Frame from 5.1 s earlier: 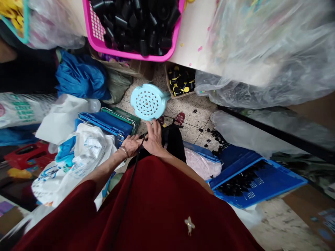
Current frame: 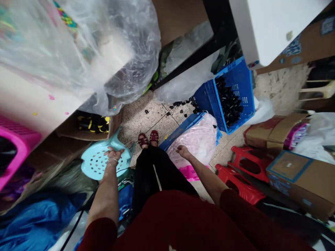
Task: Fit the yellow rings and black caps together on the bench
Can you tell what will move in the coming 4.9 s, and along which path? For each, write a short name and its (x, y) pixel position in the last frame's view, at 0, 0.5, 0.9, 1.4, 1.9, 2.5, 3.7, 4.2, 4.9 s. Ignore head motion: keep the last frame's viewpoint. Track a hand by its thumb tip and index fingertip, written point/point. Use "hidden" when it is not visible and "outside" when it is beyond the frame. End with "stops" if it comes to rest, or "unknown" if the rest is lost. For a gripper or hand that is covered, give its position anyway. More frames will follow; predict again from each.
small black cap: hidden hidden hidden hidden hidden (135, 76) (135, 76) (138, 86) (142, 100)
right hand: (177, 150)/(176, 149) (180, 152)/(180, 153) (175, 154)/(175, 155) (175, 145)/(186, 145) (174, 148)/(184, 145) (174, 146)/(183, 144) (156, 111)/(155, 110) unknown

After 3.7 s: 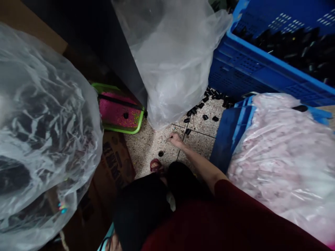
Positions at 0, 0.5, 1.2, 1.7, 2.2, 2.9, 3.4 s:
small black cap: (126, 115) (132, 124) (143, 138) (147, 155) (147, 158) (148, 165) (152, 164)

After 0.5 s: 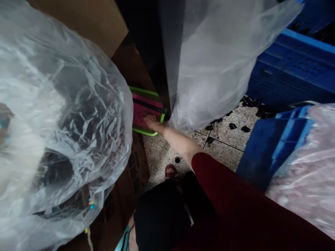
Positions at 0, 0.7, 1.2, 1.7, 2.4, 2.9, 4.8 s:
small black cap: (152, 126) (162, 141) (163, 158) (163, 161) (163, 169) (167, 169) hidden

